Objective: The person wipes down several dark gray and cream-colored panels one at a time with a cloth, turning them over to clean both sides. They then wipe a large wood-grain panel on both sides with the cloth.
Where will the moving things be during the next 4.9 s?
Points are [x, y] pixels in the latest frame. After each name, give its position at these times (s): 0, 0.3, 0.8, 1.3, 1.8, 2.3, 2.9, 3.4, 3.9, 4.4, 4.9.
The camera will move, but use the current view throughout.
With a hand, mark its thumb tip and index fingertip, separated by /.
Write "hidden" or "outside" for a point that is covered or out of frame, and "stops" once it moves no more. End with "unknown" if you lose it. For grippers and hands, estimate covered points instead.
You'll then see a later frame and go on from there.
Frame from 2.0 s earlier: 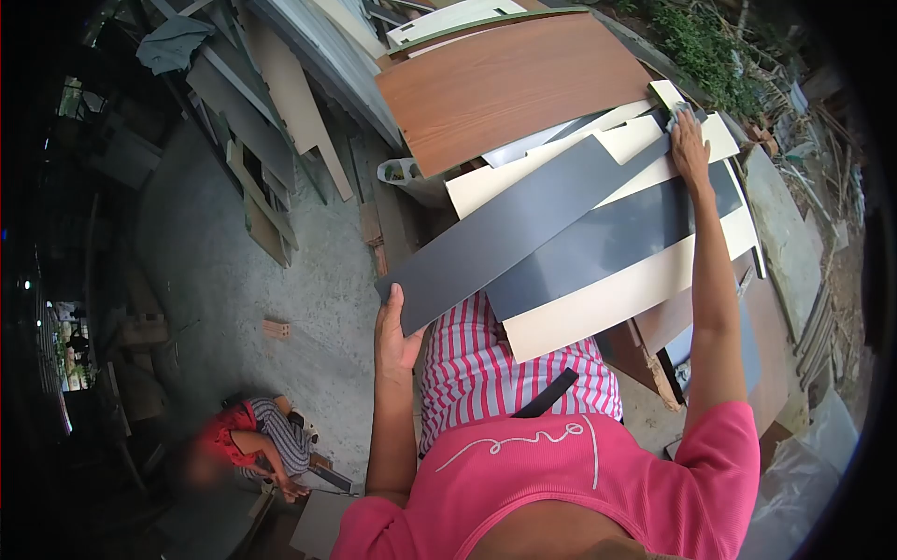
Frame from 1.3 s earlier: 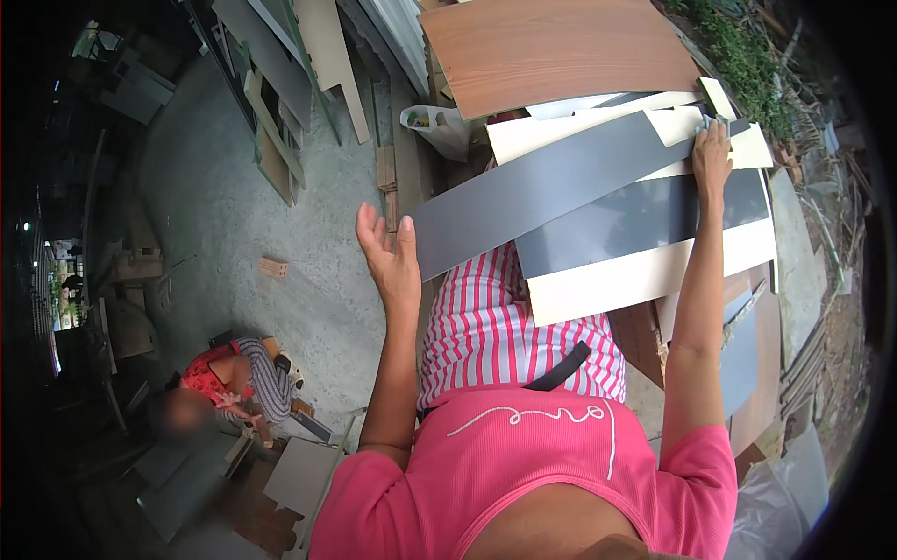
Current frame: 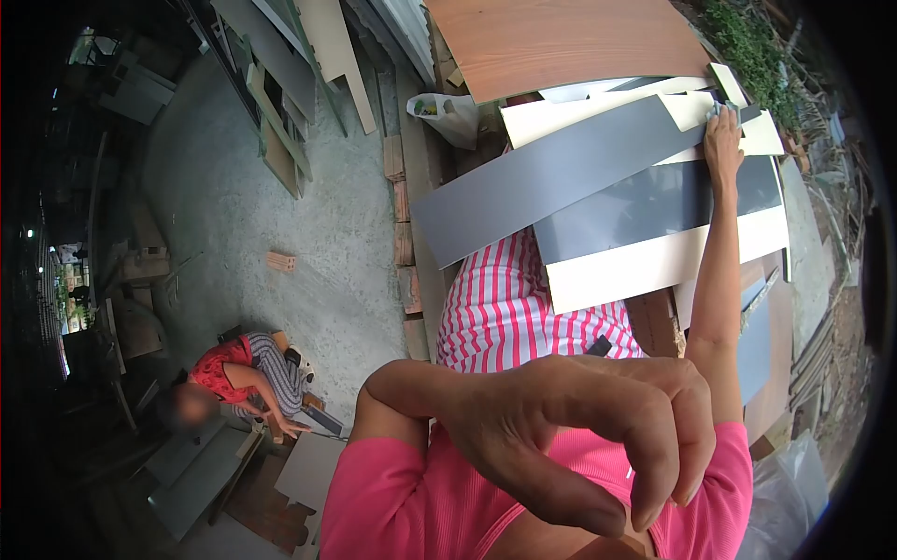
notched dark gray panel: [558, 171] [558, 171] [552, 174] [576, 161] [558, 173] [564, 169] [575, 178] [582, 173] [591, 171] [534, 195] [546, 191]
small blue-gray cloth: hidden hidden [676, 123] [455, 205] [642, 106] [694, 116] [727, 137] [437, 210] [491, 197] [562, 177] [583, 176]
left hand: [592, 536]/[635, 508] [405, 201]/[406, 187] [405, 205]/[435, 196] [394, 215]/[432, 201] [429, 205]/[449, 197] [439, 205]/[447, 198] [459, 231]/[447, 206] [463, 235]/[438, 210] [474, 232]/[462, 204] [475, 231]/[466, 207] [462, 238]/[457, 204]

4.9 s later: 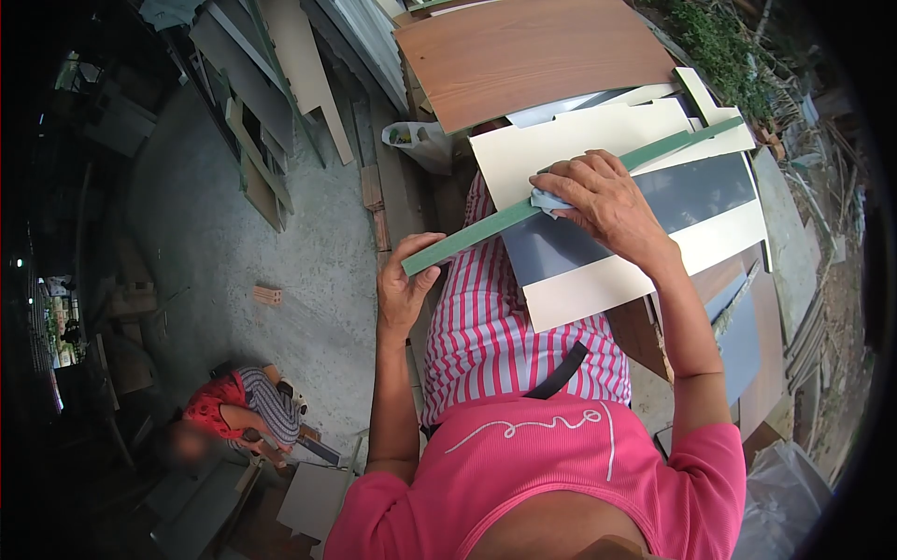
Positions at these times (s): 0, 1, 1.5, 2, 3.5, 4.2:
notched dark gray panel: [516, 216] [541, 237] [558, 231] [564, 224] [578, 221] [560, 229]
small blue-gray cloth: [548, 200] [563, 229] [672, 180] [433, 261] [728, 119] [722, 124]
left hand: [437, 269]/[431, 236] [415, 252]/[439, 242] [421, 252]/[435, 232] [390, 258]/[430, 229] [424, 248]/[450, 245] [398, 244]/[446, 234]
right hand: [564, 211]/[541, 178] [581, 255]/[560, 226] [676, 199]/[674, 177] [467, 289]/[443, 262] [728, 119]/[736, 112] [731, 131]/[725, 132]

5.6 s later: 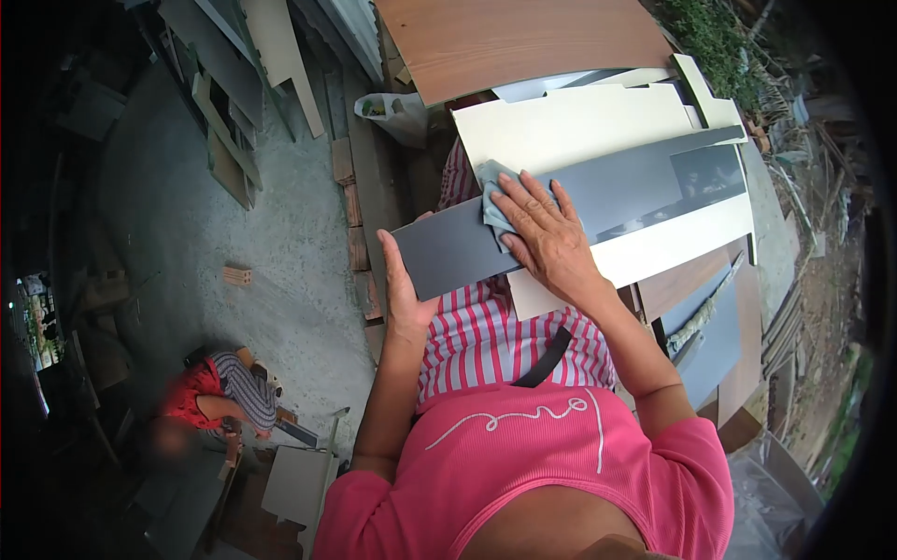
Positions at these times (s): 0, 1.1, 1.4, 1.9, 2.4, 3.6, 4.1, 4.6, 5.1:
notched dark gray panel: [582, 200] [556, 212] [557, 219] [576, 204] [563, 196] [579, 192] stops
small blue-gray cloth: [493, 193] [740, 117] [760, 154] [684, 183] [600, 163] [678, 156] [658, 155] [566, 173] [620, 158]
left hand: [380, 231]/[431, 215] [392, 221]/[419, 216] [396, 216]/[428, 212] [430, 189]/[444, 179] [452, 175]/[463, 164] [460, 176]/[453, 158] [552, 224]/[539, 174] [558, 240]/[542, 177] [557, 239]/[541, 178]
right hand: [511, 236]/[501, 195] [740, 117]/[742, 121] [769, 161]/[762, 166] [689, 193]/[687, 181] [604, 190]/[610, 158] [661, 177]/[676, 158] [655, 178]/[665, 152] [579, 204]/[583, 165] [614, 186]/[619, 156]

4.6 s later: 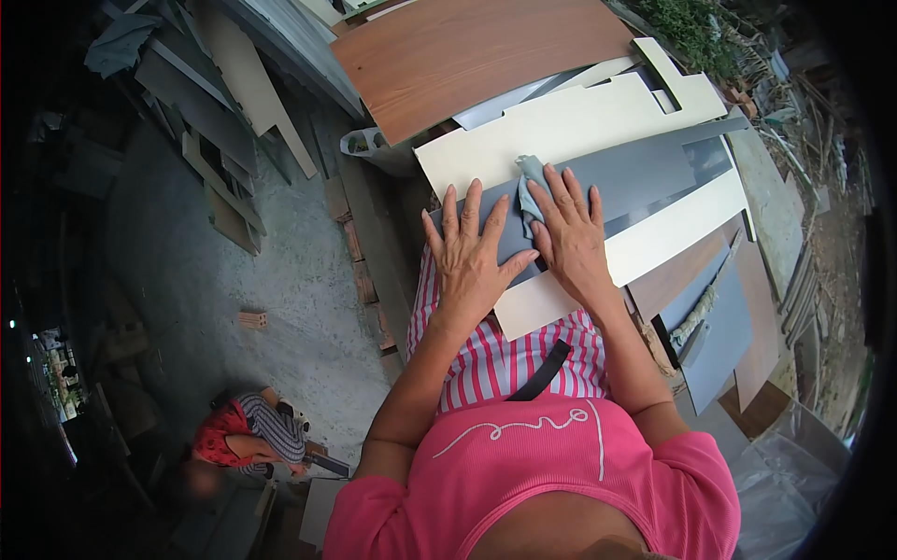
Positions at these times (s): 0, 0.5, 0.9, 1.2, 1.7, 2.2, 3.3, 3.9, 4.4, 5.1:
small blue-gray cloth: [530, 189] [584, 163] [588, 167] [590, 170] [596, 180] [602, 180] [628, 141] [725, 118] [584, 139] [588, 161]
right hand: [547, 217]/[545, 178] [583, 192]/[583, 160] [580, 199]/[592, 167] [582, 212]/[596, 191] [624, 176]/[627, 173] [642, 172]/[644, 162] [635, 158]/[639, 147] [724, 123]/[731, 119] [605, 156]/[606, 139] [599, 178]/[604, 159]

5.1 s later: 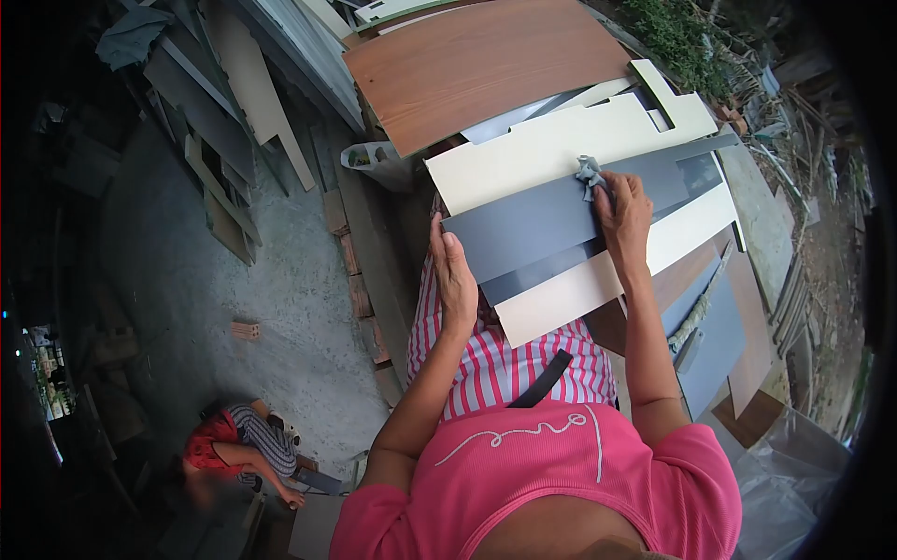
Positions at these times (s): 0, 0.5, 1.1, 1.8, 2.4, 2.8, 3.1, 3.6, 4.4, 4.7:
small blue-gray cloth: [589, 175] [535, 192] [650, 153] [665, 147] [666, 150] stops
left hand: [447, 233]/[438, 214] [450, 233]/[443, 214] [452, 231]/[454, 217] [453, 232]/[448, 213] [452, 231]/[455, 215] [480, 256]/[436, 214] [497, 289]/[466, 227] [490, 277]/[473, 224] [357, 122]/[377, 136] [393, 101]/[409, 102]
right hand: [599, 191]/[604, 174] [551, 212]/[552, 194] [656, 167]/[661, 157] [672, 159]/[677, 152] [674, 159]/[678, 153] [673, 158]/[677, 151] [672, 156]/[678, 151] [673, 157]/[679, 150] [679, 160]/[681, 153] [681, 160]/[684, 153]

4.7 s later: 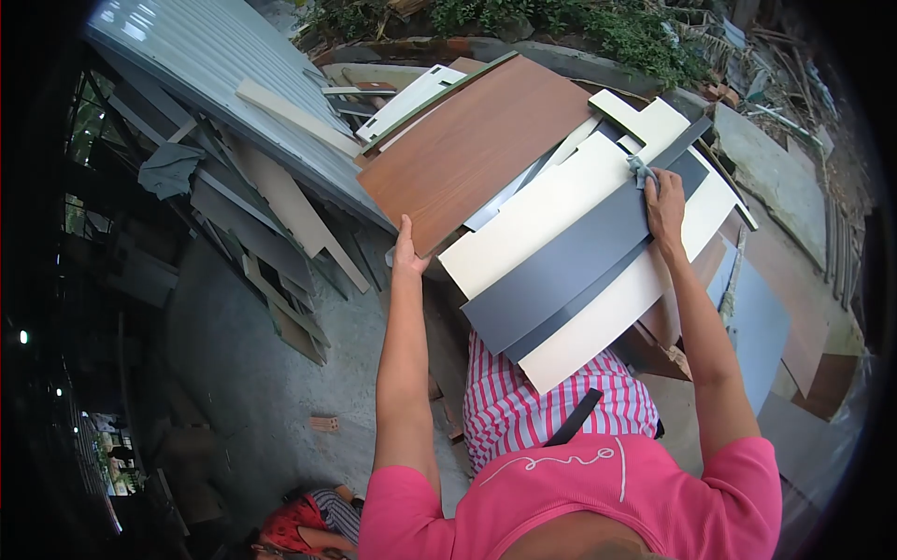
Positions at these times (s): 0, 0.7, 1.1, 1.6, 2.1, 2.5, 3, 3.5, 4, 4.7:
small blue-gray cloth: [641, 171] [641, 172] [642, 172] [711, 214] [642, 202] [620, 214] [515, 306] [702, 167] [455, 313] [669, 147]
large wood-grain panel: [471, 146] [462, 138] [444, 155] [512, 224] [553, 244] stops
left hand: [403, 212]/[418, 208] [380, 186]/[394, 180] [340, 223]/[356, 213] [405, 310]/[424, 294] [462, 334]/[481, 330] [441, 322]/[447, 318] [450, 311]/[464, 307] [452, 312]/[459, 307] [440, 323]/[445, 316] [448, 317]/[464, 314]

